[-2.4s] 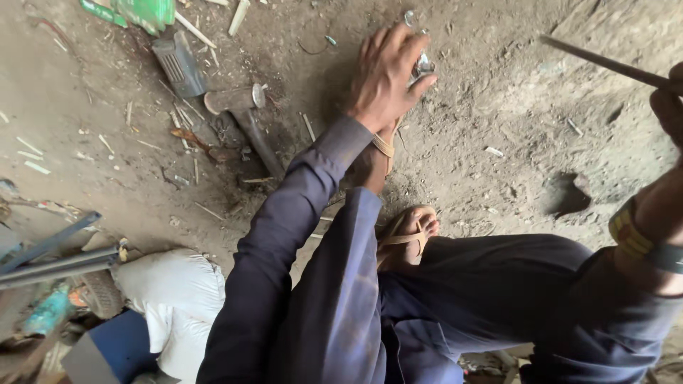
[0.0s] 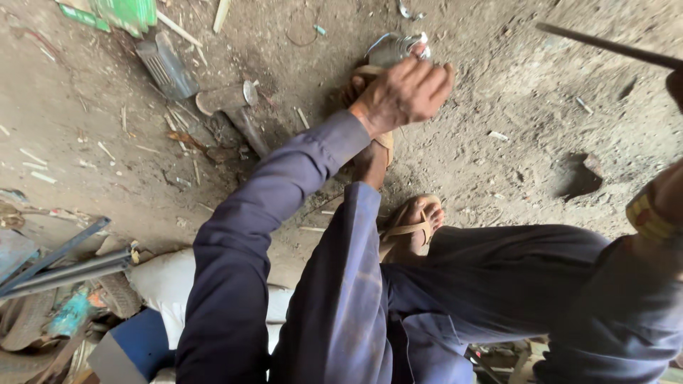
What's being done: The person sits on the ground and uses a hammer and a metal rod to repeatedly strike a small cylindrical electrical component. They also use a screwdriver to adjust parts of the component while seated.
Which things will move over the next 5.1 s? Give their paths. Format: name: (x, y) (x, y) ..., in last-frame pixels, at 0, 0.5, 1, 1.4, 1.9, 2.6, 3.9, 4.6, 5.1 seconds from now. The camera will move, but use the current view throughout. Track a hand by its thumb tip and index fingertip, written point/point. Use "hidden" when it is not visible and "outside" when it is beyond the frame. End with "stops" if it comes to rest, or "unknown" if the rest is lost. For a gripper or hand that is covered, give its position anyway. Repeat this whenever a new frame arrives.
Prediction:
long flat-tipped metal rod (screwdriver): (635, 53) (618, 54) (601, 55) (530, 62) (451, 51) (411, 56) hidden hidden (459, 41)
small cylindrical motor part with copper windings: (399, 50) (402, 45) (405, 50) (408, 54) (399, 59) hidden hidden hidden (427, 80)
left hand: (440, 73)/(440, 64) (396, 42)/(390, 10) (410, 72)/(388, 24) (416, 74)/(393, 24) (417, 54)/(412, 24) (392, 63)/(393, 60) (389, 77)/(388, 68) (396, 71)/(381, 62) (412, 71)/(426, 23)

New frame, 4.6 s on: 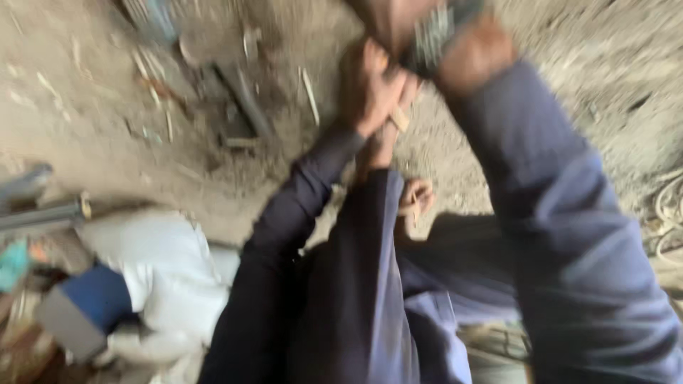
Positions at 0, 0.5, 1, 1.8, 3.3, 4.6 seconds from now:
long flat-tipped metal rod (screwdriver): hidden (535, 40) (594, 89) (519, 57) (329, 92) (335, 55)
small cylindrical motor part with copper windings: hidden (450, 60) (416, 24) (432, 20) (434, 8) (430, 10)
left hand: (415, 41)/(399, 28) (433, 46)/outside (417, 2)/outside (424, 2)/outside (308, 113)/(323, 77) (317, 71)/(325, 43)
right hand: (342, 11)/outside (554, 96)/(553, 71) (586, 140)/(582, 121) (531, 102)/(523, 85) (424, 21)/outside (417, 28)/(448, 7)

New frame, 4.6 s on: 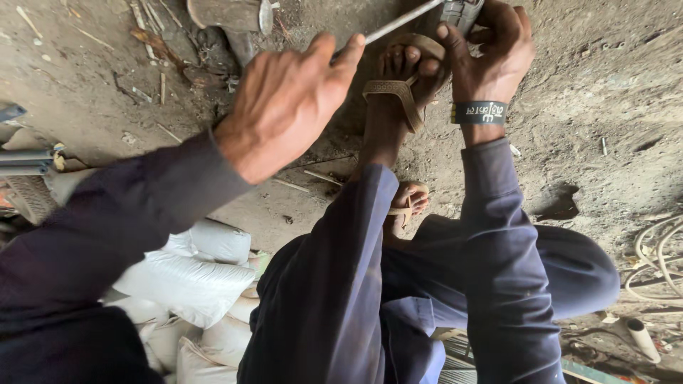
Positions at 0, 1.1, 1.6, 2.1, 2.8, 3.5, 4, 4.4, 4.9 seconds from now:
long flat-tipped metal rod (screwdriver): (357, 45) (376, 12) (353, 13) (374, 79) (372, 36) (356, 50) (377, 34) (387, 75) (348, 44)
small cylindrical motor part with copper windings: (459, 13) outside (454, 1) (463, 6) outside outside outside (468, 0) outside
left hand: (336, 59)/(348, 30) (363, 12)/(347, 23) (332, 14)/(349, 5) (362, 91)/(375, 67) (341, 54)/(359, 43) (347, 59)/(361, 31) (350, 46)/(362, 39) (382, 83)/(388, 69) (356, 33)/(366, 5)
right hand: (443, 30)/(478, 14) (452, 17)/outside (446, 28)/(474, 10) (450, 32)/(479, 16) (445, 20)/(472, 8) (454, 21)/outside (450, 19)/(480, 3) (454, 24)/(479, 16) (459, 19)/outside

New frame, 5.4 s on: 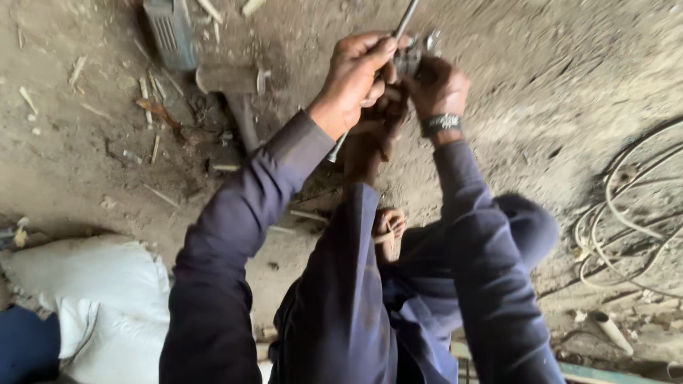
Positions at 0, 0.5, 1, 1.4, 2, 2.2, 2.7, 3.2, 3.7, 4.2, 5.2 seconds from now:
long flat-tipped metal rod (screwdriver): (379, 66) (316, 105) (346, 106) (329, 86) (344, 36) (344, 54) (385, 53) (381, 49) (376, 45) (363, 39) (336, 13)
small cylindrical motor part with copper windings: (408, 60) (406, 61) (403, 62) (392, 60) (393, 58) (392, 58) (398, 65) (395, 58) (409, 69) (401, 66) (401, 66)
left hand: (386, 49)/(401, 49) (324, 103)/(328, 88) (359, 85)/(359, 67) (332, 83)/(330, 78) (314, 63)/(312, 53) (361, 64)/(348, 57) (379, 44)/(382, 44) (369, 25)/(375, 14) (416, 32)/(412, 15) (397, 18)/outside (345, 23)/(335, 12)
right hand: (404, 73)/(422, 60) (396, 78)/(418, 61) (391, 78)/(416, 63) (388, 71)/(404, 62) (388, 71)/(406, 53) (389, 68)/(406, 51) (392, 75)/(418, 59) (393, 73)/(415, 51) (401, 76)/(427, 64) (425, 54)/(454, 17) outside

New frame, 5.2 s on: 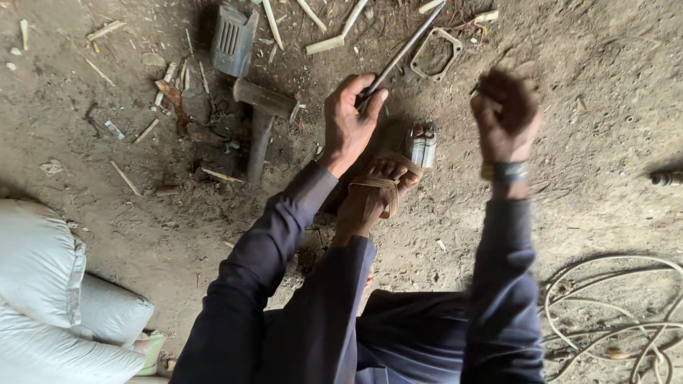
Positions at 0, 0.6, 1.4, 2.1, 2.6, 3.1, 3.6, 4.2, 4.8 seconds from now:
long flat-tipped metal rod (screwdriver): (379, 81) (399, 120) (447, 48) (426, 114) (443, 118) (458, 102) (377, 123) (358, 170) (363, 165)
left hand: (384, 92)/(378, 80) (404, 130)/(398, 113) (452, 53)/(457, 39) (431, 118)/(437, 101) (437, 104)/(446, 99) (442, 110)/(435, 98) (386, 135)/(379, 111) (338, 183)/(359, 163) (337, 178)/(362, 157)
right hand: (476, 84)/(491, 63) (409, 151)/(439, 130) (421, 170)/(438, 157) (419, 154)/(439, 143) (413, 149)/(436, 143) (419, 147)/(439, 142) (409, 142)/(473, 132) (410, 142)/(440, 137) (406, 135)/(434, 136)

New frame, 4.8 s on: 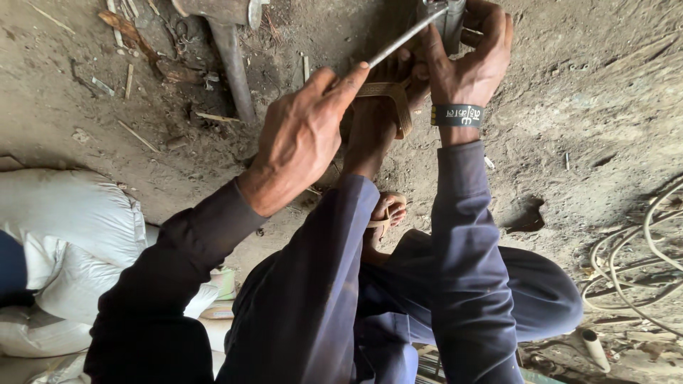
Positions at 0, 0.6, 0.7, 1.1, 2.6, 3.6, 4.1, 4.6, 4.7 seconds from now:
long flat-tipped metal rod (screwdriver): (361, 70) (351, 61) (353, 63) (354, 63) (360, 62) (344, 78) (352, 73) (340, 48) (345, 68)
small cylindrical motor part with copper windings: (441, 23) (435, 24) (436, 24) (436, 26) outside (445, 16) (449, 11) (456, 12) (460, 6)
left hand: (331, 96)/(356, 59) (317, 94)/(344, 52) (318, 93)/(345, 53) (319, 96)/(346, 52) (343, 78)/(352, 40) (326, 104)/(346, 66) (343, 88)/(354, 52) (341, 69)/(340, 39) (338, 76)/(342, 49)
right hand: (428, 14)/(471, 4) (415, 20)/outside (415, 20)/outside (414, 22)/(466, 1) (414, 10)/outside (428, 22)/(470, 8) (432, 27)/(471, 14) (442, 25)/(480, 11) (443, 27)/(479, 11)

